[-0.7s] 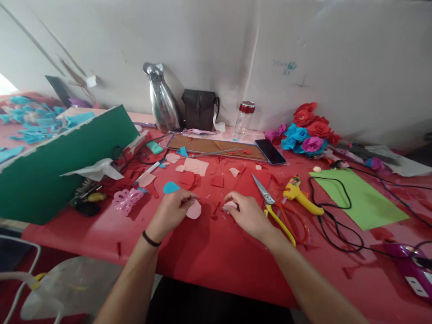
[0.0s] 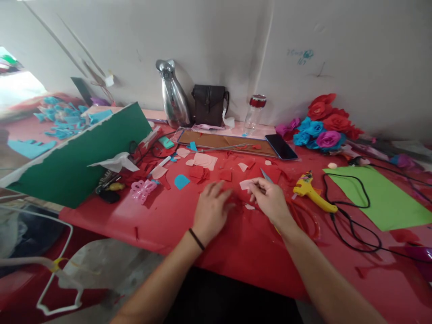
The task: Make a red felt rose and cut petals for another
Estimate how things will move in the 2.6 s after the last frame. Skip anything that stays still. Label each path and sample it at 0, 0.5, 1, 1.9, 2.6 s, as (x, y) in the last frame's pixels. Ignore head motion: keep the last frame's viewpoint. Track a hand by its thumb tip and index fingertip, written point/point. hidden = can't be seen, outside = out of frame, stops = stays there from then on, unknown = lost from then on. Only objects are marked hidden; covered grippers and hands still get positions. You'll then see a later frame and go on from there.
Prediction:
pink felt petal: (206, 200) (208, 199) (208, 199) (192, 189) (251, 177)
pink felt petal: (247, 184) (252, 178) (247, 183) (222, 199) (222, 199)
left hand: (231, 205)/(233, 194) (249, 203)/(240, 200) (217, 217)/(220, 219) (190, 190)/(188, 190) (252, 175)/(247, 178)
right hand: (248, 185)/(246, 188) (255, 178)/(253, 182) (249, 182)/(246, 185) (237, 195)/(233, 182) (251, 176)/(253, 181)

